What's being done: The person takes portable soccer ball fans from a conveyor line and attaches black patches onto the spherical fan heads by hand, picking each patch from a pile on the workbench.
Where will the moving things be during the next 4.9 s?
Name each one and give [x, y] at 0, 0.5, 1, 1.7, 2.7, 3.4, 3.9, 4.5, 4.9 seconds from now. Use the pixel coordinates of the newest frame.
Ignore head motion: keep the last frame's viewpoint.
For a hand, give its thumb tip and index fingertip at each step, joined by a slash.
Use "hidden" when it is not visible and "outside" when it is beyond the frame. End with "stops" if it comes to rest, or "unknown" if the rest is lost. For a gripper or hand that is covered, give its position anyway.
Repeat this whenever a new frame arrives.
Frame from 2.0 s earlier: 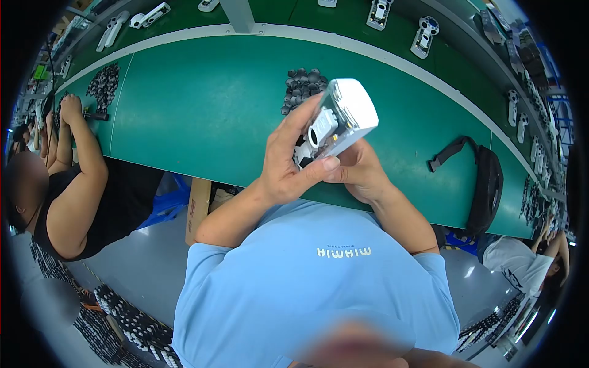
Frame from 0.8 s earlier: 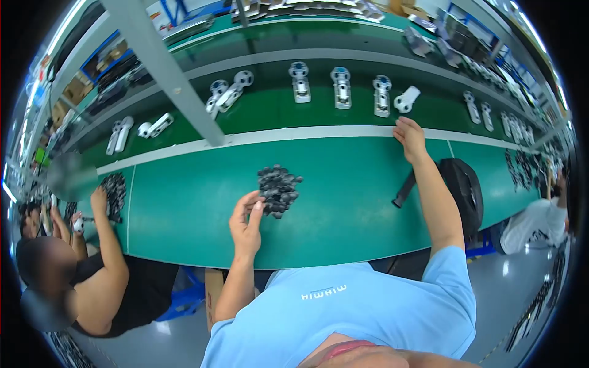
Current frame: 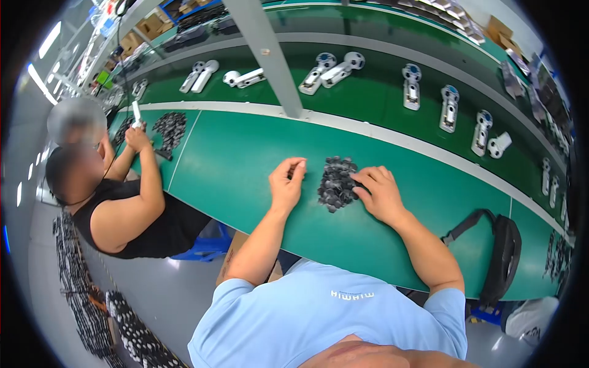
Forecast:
white soccer ball fan: [205, 75] [205, 75] [205, 75] [216, 74] [251, 191] [277, 159] [262, 168] [255, 175] [250, 176]
left hand: [303, 163]/[304, 161] [292, 158]/[293, 158] [269, 152]/[273, 151] [214, 85]/[205, 83] [276, 186]/[275, 157] [298, 163]/[307, 153] [292, 175]/[304, 165] [292, 180]/[302, 170] [288, 178]/[299, 168]
right hand: [357, 191]/[356, 179] [343, 182]/[344, 176] [326, 179]/[327, 170] [313, 168]/[312, 160] [310, 179]/[311, 176] [311, 187]/[309, 183] [300, 187]/[302, 176] [299, 192]/[298, 183] [297, 192]/[297, 181]

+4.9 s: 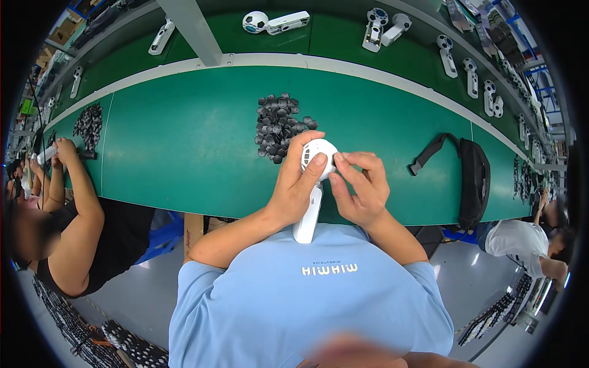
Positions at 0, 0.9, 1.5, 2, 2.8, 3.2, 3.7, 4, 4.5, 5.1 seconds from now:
white soccer ball fan: [314, 184] [281, 192] [330, 196] [360, 199] [277, 183] [262, 200] [287, 205] [290, 207] [270, 200] [301, 220]
black pentagon patch: [334, 162] [323, 159] hidden hidden hidden [287, 192] [309, 196] [314, 199] [309, 200] [303, 201]
black pentagon patch: [339, 176] [339, 176] [339, 176] [339, 176] [339, 176] [308, 154] [316, 166] [322, 164] [313, 168] [300, 171]
left hand: [321, 156]/[322, 137] [307, 156]/[311, 137] [322, 186]/[325, 153] [314, 186]/[314, 152] [285, 175]/[274, 144] [301, 201]/[277, 150] [318, 203]/[298, 157] [323, 203]/[306, 160] [322, 201]/[292, 143] [320, 206]/[290, 144]
right hand: [332, 173]/[337, 159] [322, 172]/[324, 159] [329, 188]/[323, 152] [318, 190]/[309, 155] [319, 158]/[315, 147] [313, 158]/[307, 149] [326, 176]/[315, 160] [332, 177]/[319, 161] [307, 203]/[304, 168] [303, 205]/[311, 161]

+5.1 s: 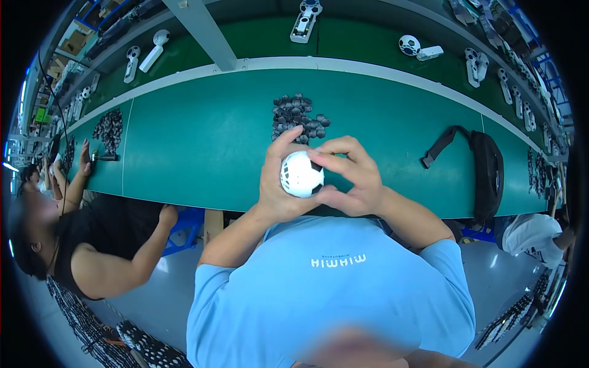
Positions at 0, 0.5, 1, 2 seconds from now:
white soccer ball fan: [302, 175] [302, 185] [251, 139] [258, 146]
left hand: [333, 194]/[303, 136] [304, 220]/[296, 160] [243, 180]/[249, 142] [272, 178]/[249, 118]
right hand: [316, 193]/[321, 149] [325, 165]/[311, 136] [326, 138]/[320, 127] [324, 153]/[317, 140]

